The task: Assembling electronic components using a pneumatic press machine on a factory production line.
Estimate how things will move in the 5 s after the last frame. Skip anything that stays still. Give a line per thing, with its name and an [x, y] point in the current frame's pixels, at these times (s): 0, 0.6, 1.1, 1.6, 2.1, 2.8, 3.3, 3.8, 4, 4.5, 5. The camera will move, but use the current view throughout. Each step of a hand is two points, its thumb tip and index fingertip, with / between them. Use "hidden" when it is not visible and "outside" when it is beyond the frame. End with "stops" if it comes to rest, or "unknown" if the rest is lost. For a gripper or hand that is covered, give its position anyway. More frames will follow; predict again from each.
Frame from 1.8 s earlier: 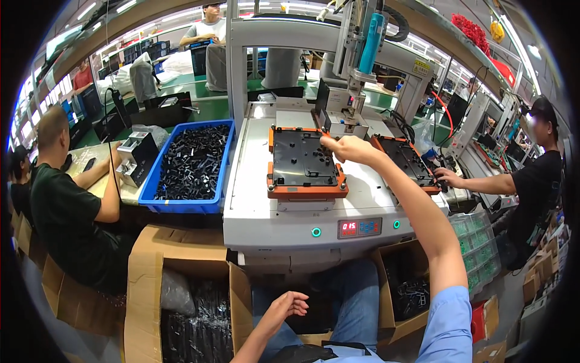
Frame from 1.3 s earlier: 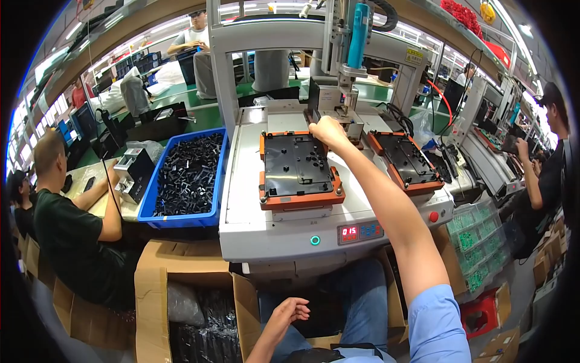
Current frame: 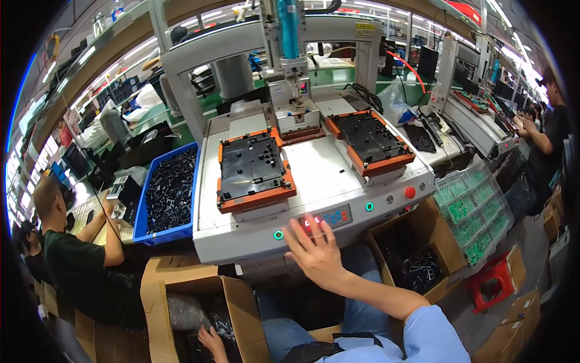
black plastic housing panel: [370, 137] [370, 137] [370, 137] [370, 137] [363, 139] [365, 128] [421, 137] stops
left hand: [209, 329]/[203, 328] [220, 328]/[212, 328] [227, 300]/[216, 296] [223, 286]/[215, 283] [235, 276]/[230, 273] [242, 265]/[241, 262] [239, 276]/[241, 274] [232, 301]/[237, 298] [231, 306]/[237, 302] [230, 317]/[237, 311] [224, 317]/[219, 316]
right hand: [291, 255]/[288, 231] [275, 250]/[286, 240] [401, 145]/[403, 145] [365, 110]/[370, 117] [364, 128]/[378, 134] [374, 116]/[377, 99] [432, 132]/[431, 140] [438, 163]/[437, 163] [422, 221]/[423, 219] [412, 263]/[414, 257] [423, 256]/[425, 252]

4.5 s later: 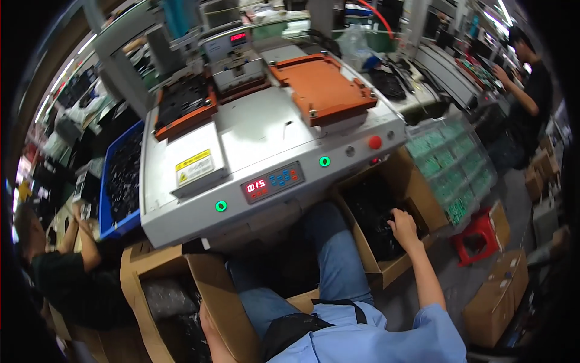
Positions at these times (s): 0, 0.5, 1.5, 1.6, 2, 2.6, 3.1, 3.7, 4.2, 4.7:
black plastic housing panel: hidden [203, 289] [234, 287] [233, 284] [240, 284] [250, 287] [260, 282] [273, 274] stops
left hand: [208, 293]/[215, 285] [204, 292]/[200, 292] [254, 274]/[270, 276] [253, 274]/[269, 276] [258, 277]/[272, 274] [262, 261]/[275, 260] [241, 262]/[257, 259] [264, 277]/[261, 263] [266, 279]/[260, 264] [267, 281]/[264, 266]
right hand: [393, 221]/[395, 214] [404, 213]/[407, 209] [270, 264]/[262, 256] [259, 269]/[260, 261] [266, 273]/[269, 271] [269, 277]/[275, 266] [273, 274]/[284, 269] [289, 269]/[295, 265] [289, 270]/[296, 267] [289, 270]/[290, 273]

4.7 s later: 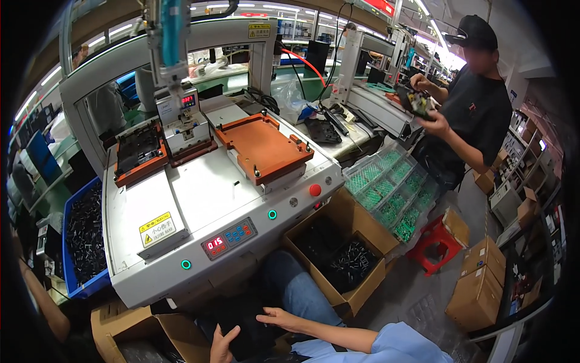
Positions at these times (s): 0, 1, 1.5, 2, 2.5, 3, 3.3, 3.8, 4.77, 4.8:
black plastic housing panel: [241, 327] [238, 315] [240, 318] [232, 318] [235, 321] [237, 321] [237, 324] [244, 325] [242, 320] [242, 320]
small black plastic clip: hidden hidden [256, 314] [243, 314] [245, 316] [247, 315] [248, 318] [257, 314] [256, 306] [256, 306]
small black cover plate: hidden hidden hidden hidden hidden hidden [317, 234] [340, 235] [284, 283] [280, 289]
left hand: [239, 330]/[232, 318] [236, 328]/[231, 315] [225, 323]/[229, 316] [218, 322]/[222, 318] [220, 323]/[223, 319] [222, 323]/[225, 319] [217, 322]/[225, 321] [225, 326]/[230, 318] [230, 322]/[233, 315] [230, 322]/[233, 316]
right hand: [257, 317]/[258, 320] [256, 315]/[255, 318] [261, 309]/[254, 311] [318, 243]/[321, 236] [312, 237]/[314, 233] [315, 237]/[316, 233] [323, 233]/[326, 227] [342, 225]/[342, 223] [293, 272]/[288, 270] [286, 281]/[280, 280]

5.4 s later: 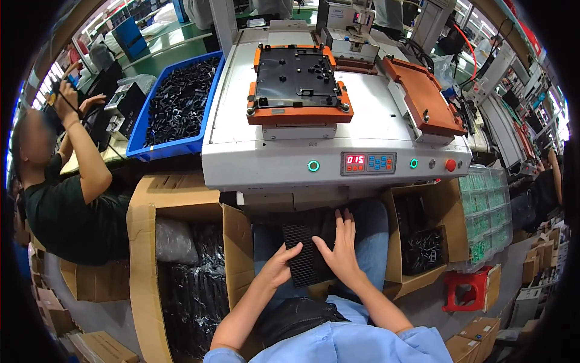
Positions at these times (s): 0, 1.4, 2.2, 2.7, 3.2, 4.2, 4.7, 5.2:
black plastic housing panel: [313, 249] [313, 266] [494, 67] [439, 80] [432, 88] [473, 73] stops
left hand: [299, 243]/[306, 238] [300, 248]/[305, 245] [282, 235]/[308, 252] [285, 237]/[311, 247] [287, 243]/[304, 243] [280, 234]/[294, 230] stops
right hand: [316, 240]/[337, 211] [334, 293]/[319, 270] [469, 68]/[473, 78] [431, 85]/[441, 98] [422, 71]/[429, 78] [459, 118]/[456, 118] [390, 180]/[413, 162] [394, 181]/[414, 167]

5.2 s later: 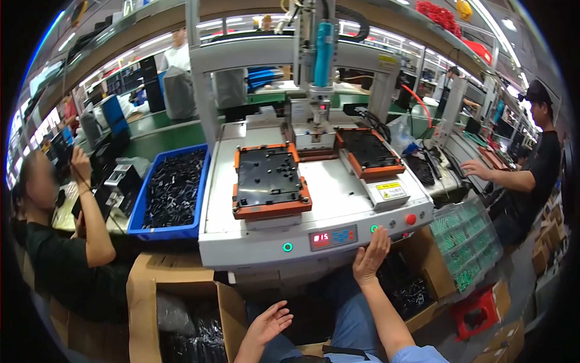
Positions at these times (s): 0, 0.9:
right hand: [361, 247]/[377, 230] [302, 184]/[307, 181]

